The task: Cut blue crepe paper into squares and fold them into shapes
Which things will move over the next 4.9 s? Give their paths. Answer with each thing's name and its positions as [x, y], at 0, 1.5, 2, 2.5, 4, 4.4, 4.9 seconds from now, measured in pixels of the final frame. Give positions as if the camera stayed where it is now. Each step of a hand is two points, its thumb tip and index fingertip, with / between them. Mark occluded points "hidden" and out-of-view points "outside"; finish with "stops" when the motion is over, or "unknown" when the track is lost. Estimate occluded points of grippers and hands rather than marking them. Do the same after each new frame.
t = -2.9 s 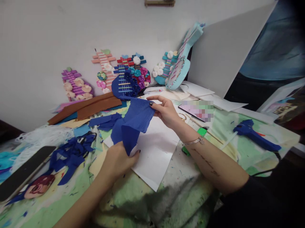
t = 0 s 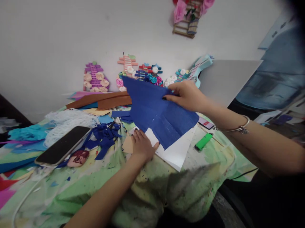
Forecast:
blue crepe paper sheet: [160, 114] [163, 133] [162, 131] [167, 122] [156, 113] stops
gold-handled scissors: [191, 121] [191, 121] [191, 121] [183, 120] [177, 138] stops
left hand: [157, 141]/[141, 130] [162, 138]/[164, 130] [166, 133]/[168, 134] [171, 123]/[167, 116] [159, 117]/[152, 104] [160, 118]/[153, 106] [160, 118]/[156, 107]

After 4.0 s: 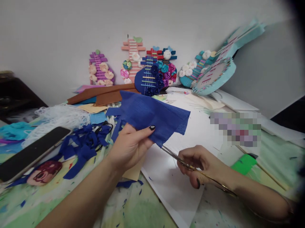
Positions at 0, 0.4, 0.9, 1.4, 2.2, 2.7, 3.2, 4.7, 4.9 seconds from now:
blue crepe paper sheet: [152, 117] [148, 119] [148, 120] [150, 121] [150, 121] [149, 121] [149, 122] stops
left hand: [155, 126]/[147, 102] [158, 127]/[148, 104] [157, 128]/[153, 106] [159, 128]/[155, 108] [160, 129]/[155, 108] [160, 129]/[156, 109] [158, 129]/[155, 108] [162, 130]/[156, 109] [162, 129]/[156, 109]
right hand: [183, 189]/[189, 176] [182, 185]/[183, 176] [183, 182]/[182, 174] [179, 182]/[180, 174] [177, 181]/[177, 176] [176, 180]/[177, 175] [177, 185]/[175, 174] [182, 174]/[181, 174] [183, 174]/[180, 176]

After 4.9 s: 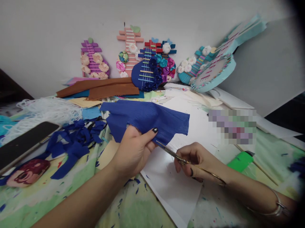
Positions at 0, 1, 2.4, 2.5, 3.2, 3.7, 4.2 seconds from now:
left hand: [161, 125]/[155, 104] [160, 124]/[152, 102] [158, 124]/[153, 104] [157, 124]/[152, 104] [160, 125]/[153, 105] [163, 131]/[156, 108] [160, 130]/[155, 109]
right hand: [184, 174]/[179, 174] [183, 171]/[178, 174] [173, 174]/[176, 175] [174, 173]/[178, 174] [182, 170]/[178, 174] [177, 171]/[177, 173] [172, 173]/[176, 174]

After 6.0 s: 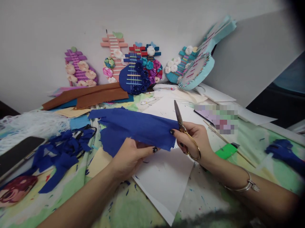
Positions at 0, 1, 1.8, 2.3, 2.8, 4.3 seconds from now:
blue crepe paper sheet: [139, 129] [140, 126] [128, 127] [132, 124] [142, 130] [131, 126]
gold-handled scissors: [183, 128] [173, 143] [170, 150] [185, 133] [190, 128] [170, 145]
left hand: [162, 148]/[162, 128] [148, 130]/[141, 115] [136, 120]/[130, 110] [148, 129]/[138, 111] [156, 136]/[143, 118] [141, 128]/[137, 118]
right hand: [172, 131]/[181, 141] [163, 148]/[174, 153] [165, 166]/[169, 163] [169, 139]/[176, 138] [171, 131]/[182, 131] [161, 157]/[169, 160]

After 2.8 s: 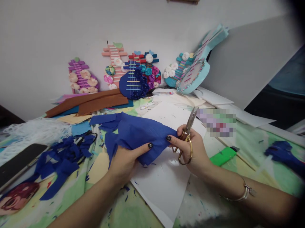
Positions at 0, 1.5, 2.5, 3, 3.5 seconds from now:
blue crepe paper sheet: [141, 136] [129, 132] [133, 135] stops
gold-handled scissors: [186, 132] [168, 150] stops
left hand: [154, 141]/[142, 123] [139, 133]/[135, 124] [146, 139]/[139, 126] [147, 137]/[141, 129] [146, 138]/[142, 131]
right hand: [168, 136]/[179, 136] [159, 162]/[167, 165] [158, 161]/[169, 165] [157, 158]/[172, 164] [157, 158]/[173, 164]

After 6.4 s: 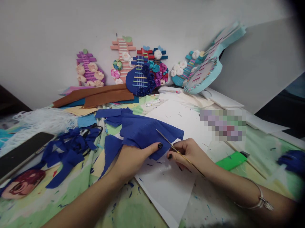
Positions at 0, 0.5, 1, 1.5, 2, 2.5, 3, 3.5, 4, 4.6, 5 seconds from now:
gold-handled scissors: [174, 148] [174, 148] [174, 149] [176, 147] [176, 147] [175, 145] [175, 145] [175, 145] [176, 145] [174, 147] [177, 162]
right hand: [163, 157]/[176, 164] [163, 158]/[178, 164] [163, 158]/[179, 164] [166, 154]/[173, 161] [165, 154]/[179, 163] [164, 158]/[174, 155] [164, 155]/[180, 162] [164, 157]/[177, 161] [166, 155]/[172, 157] [164, 158]/[165, 155] [170, 177]/[169, 164]

